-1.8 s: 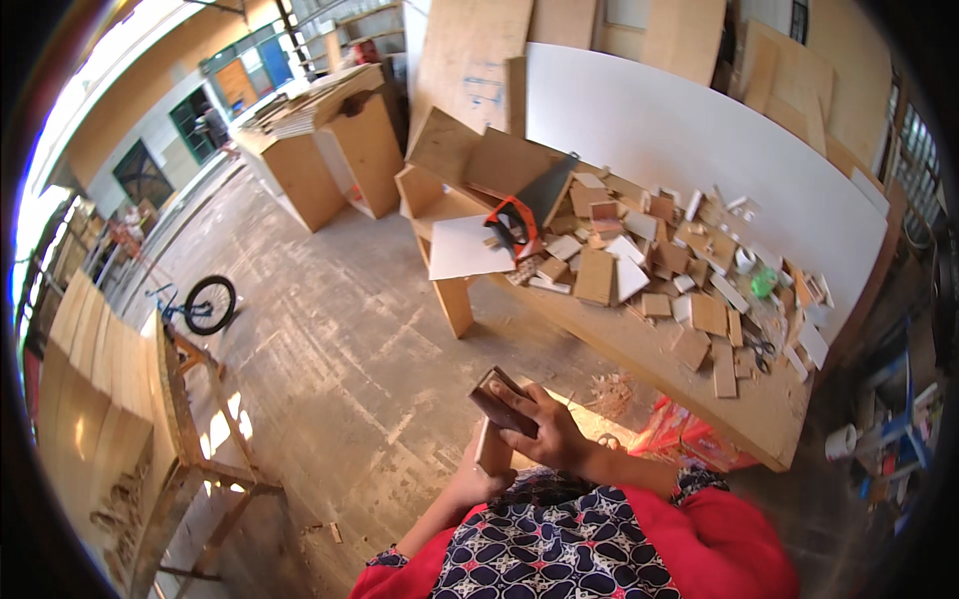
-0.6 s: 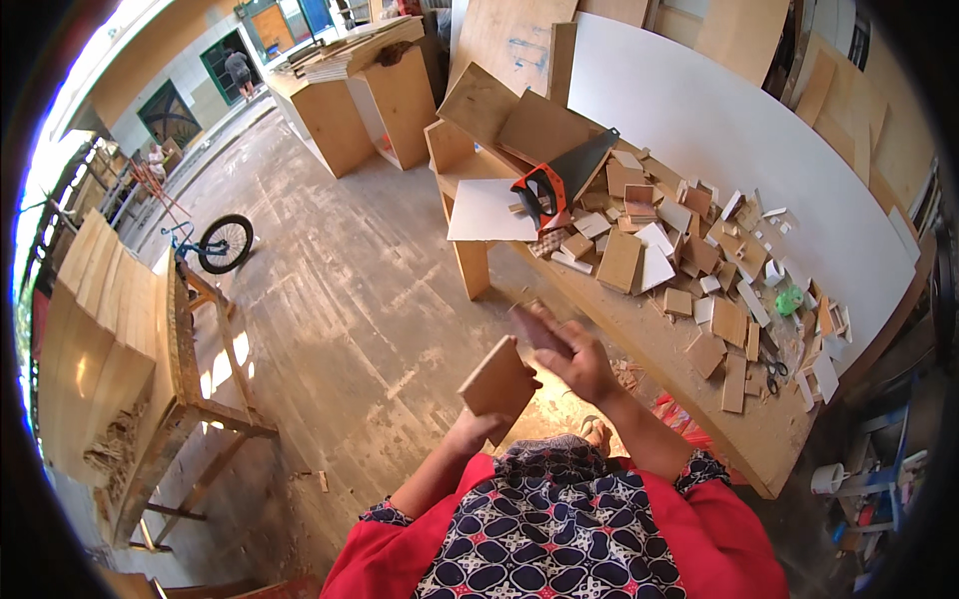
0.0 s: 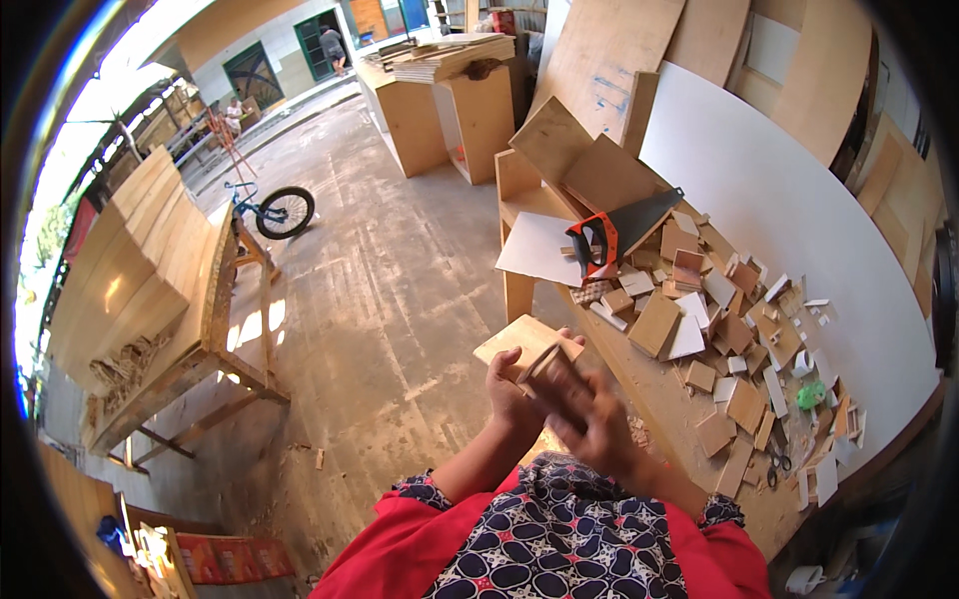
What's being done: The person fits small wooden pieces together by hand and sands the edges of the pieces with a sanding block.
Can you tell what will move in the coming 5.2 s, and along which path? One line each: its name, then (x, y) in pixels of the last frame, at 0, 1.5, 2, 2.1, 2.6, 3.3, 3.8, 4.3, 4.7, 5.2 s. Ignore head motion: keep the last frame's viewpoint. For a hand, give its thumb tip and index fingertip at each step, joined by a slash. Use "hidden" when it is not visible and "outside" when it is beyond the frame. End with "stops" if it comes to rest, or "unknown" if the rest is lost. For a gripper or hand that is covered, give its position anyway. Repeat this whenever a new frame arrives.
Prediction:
dark sanding block: (557, 388) (590, 339) (552, 374) (572, 359) (568, 375) (581, 413) (602, 379) (631, 336) (617, 377) (664, 323)
square wooden panel with one white face: (521, 347) (519, 338) (513, 326) (515, 333) (586, 332) (590, 359) (563, 405) (577, 373) (576, 395) (590, 348)
left hand: (511, 352)/(538, 328) (472, 325)/(520, 304) (465, 327)/(530, 300) (466, 326)/(536, 304) (573, 373)/(591, 369) (574, 382)/(583, 387) (571, 383)/(581, 384) (573, 356)/(578, 372) (583, 356)/(595, 362) (570, 340)/(578, 336)
right hand: (557, 411)/(563, 358) (571, 376)/(581, 324) (549, 416)/(546, 364) (563, 394)/(566, 339) (562, 416)/(559, 367) (583, 433)/(582, 386) (597, 405)/(607, 350) (609, 388)/(619, 328) (611, 410)/(617, 353) (653, 356)/(669, 306)

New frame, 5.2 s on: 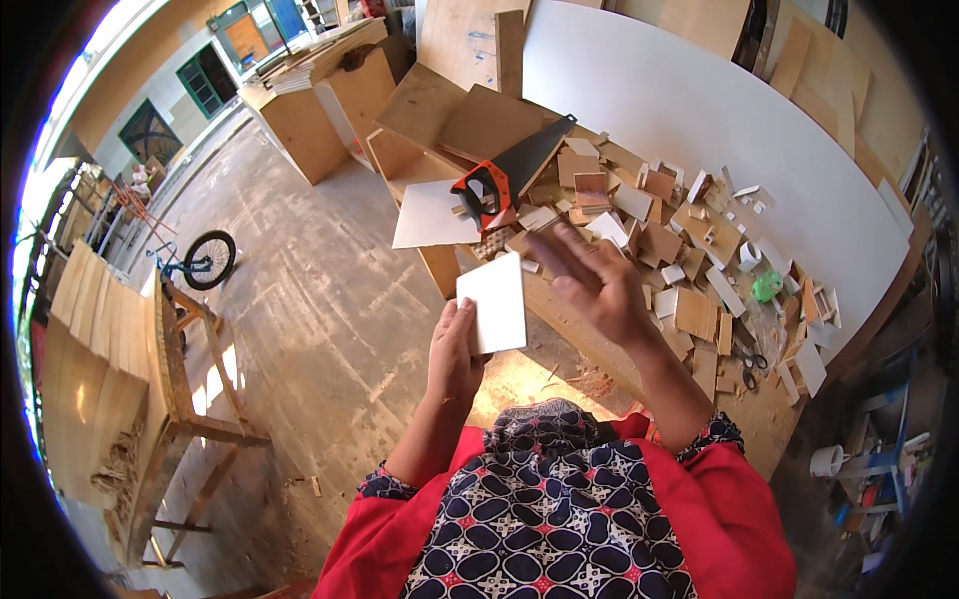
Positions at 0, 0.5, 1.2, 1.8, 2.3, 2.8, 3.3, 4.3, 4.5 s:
dark sanding block: (556, 256) (547, 307) (561, 351) (635, 322) (692, 329) (730, 303) (704, 334) (680, 338) (701, 337)
square wooden panel with one white face: (491, 304) (493, 316) (512, 364) (591, 362) (670, 317) (651, 308) (651, 309) (635, 351) (649, 350)
left hand: (467, 302)/(476, 295) (477, 336)/(486, 325) (498, 386)/(512, 372) (569, 352)/(589, 346) (645, 312)/(652, 312) (637, 297)/(643, 301) (646, 308)/(652, 298) (642, 355)/(657, 348) (644, 355)/(657, 346)
right hand: (555, 294)/(556, 236) (537, 338)/(550, 281) (549, 368)/(566, 330) (623, 346)/(629, 304) (672, 354)/(697, 312) (692, 325)/(720, 293) (676, 349)/(708, 324) (668, 355)/(692, 328) (671, 353)/(694, 325)

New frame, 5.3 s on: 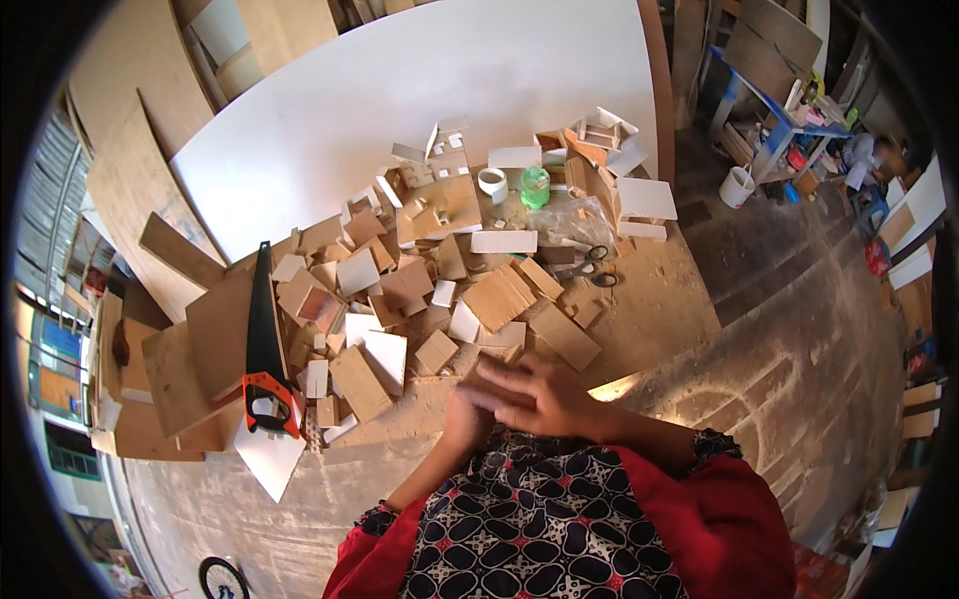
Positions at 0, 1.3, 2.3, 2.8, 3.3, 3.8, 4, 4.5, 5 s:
dark sanding block: (496, 389) (494, 370) (659, 305) stops
square wooden panel with one white face: hidden (481, 393) (463, 372) (460, 383) (457, 390) (431, 396) (426, 403) (406, 379) (406, 379)
brown rectangular wooden piece: (565, 335) (565, 335) (565, 335) (555, 328) (548, 317) (548, 282) (531, 254) (501, 238) (487, 319)
rectangular wooden piece with white face: (503, 241) (503, 241) (503, 241) (503, 241) (503, 241) (503, 241) (503, 241) (489, 247) (466, 321)
left hand: (496, 394)/(501, 367) (492, 381)/(493, 365) (466, 383)/(468, 386) (464, 395)/(466, 392) (463, 403)/(464, 399) (437, 407)/(431, 400) (430, 413)/(421, 404) (395, 369)/(347, 364) (443, 328)/(480, 294)
right hand: (504, 403)/(490, 354) (500, 385)/(486, 339) (653, 322)/(668, 281) (566, 365)/(564, 326) (560, 340)/(556, 309) (561, 276)/(550, 272) (542, 244)/(542, 245) (510, 264)/(512, 235) (511, 371)/(497, 307)

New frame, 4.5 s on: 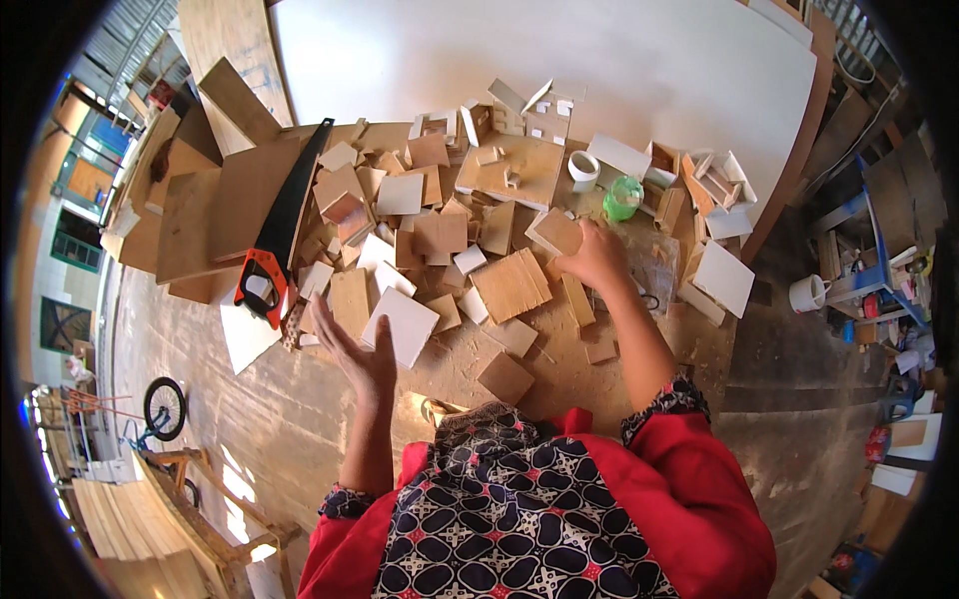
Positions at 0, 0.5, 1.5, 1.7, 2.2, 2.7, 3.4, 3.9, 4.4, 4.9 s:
brown rectangular wooden piece: (559, 234) (489, 337) (442, 353) (431, 351) (444, 350) (456, 354) (446, 335) (409, 341) (413, 348) (443, 351)
rectangular wooden piece with white face: (542, 235) (471, 319) (439, 333) (425, 337) (442, 344) (446, 361) (442, 347) (511, 279) (518, 286) (519, 275)
small light-brown wooden piece: (512, 335) (512, 335) (512, 335) (512, 335) (512, 335) (512, 335) (512, 335) (512, 335) (512, 335) (524, 319)
left hand: (387, 316)/(343, 291) (444, 313)/(504, 290) (408, 313)/(479, 308) (400, 322)/(461, 313) (454, 336)/(469, 320) (449, 340)/(473, 340) (454, 359)/(463, 345) (408, 349)/(415, 332) (414, 356)/(421, 342) (447, 354)/(448, 330)
right hand: (556, 260)/(574, 231) (492, 383)/(514, 311) (489, 412)/(463, 374) (473, 414)/(458, 371) (492, 366)/(480, 343) (472, 402)/(479, 356) (468, 361)/(475, 327) (519, 307)/(534, 275) (528, 341)/(531, 312) (544, 325)/(545, 298)

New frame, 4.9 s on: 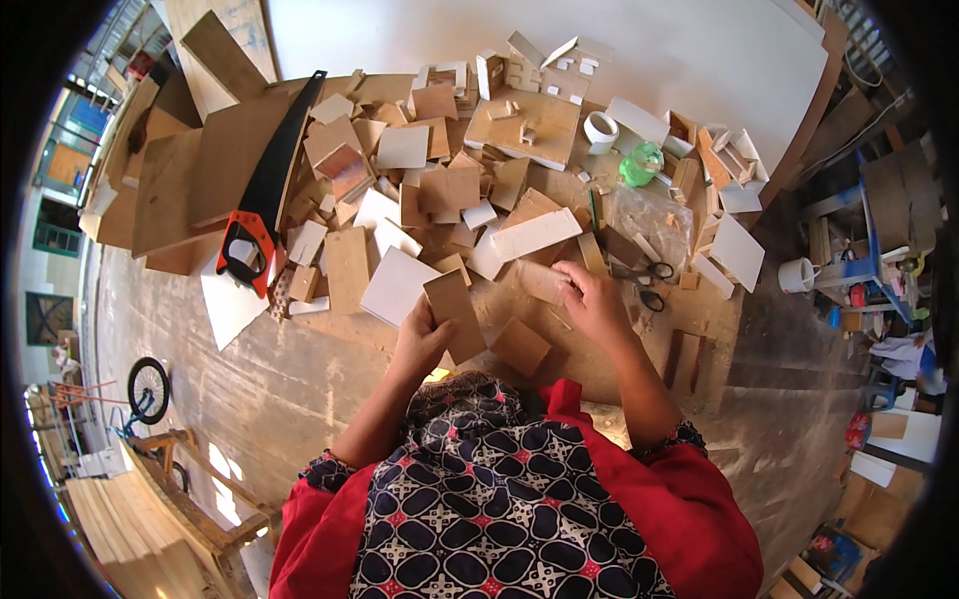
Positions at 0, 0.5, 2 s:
brown rectangular wooden piece: (456, 316) (457, 306) (492, 315)
small light-brown wooden piece: (542, 283) (537, 302) (531, 290)
left hand: (455, 320)/(455, 293) (455, 315)/(461, 299) (477, 317)/(482, 301)
right hand: (558, 290)/(560, 262) (558, 300)/(548, 288) (547, 316)/(553, 272)

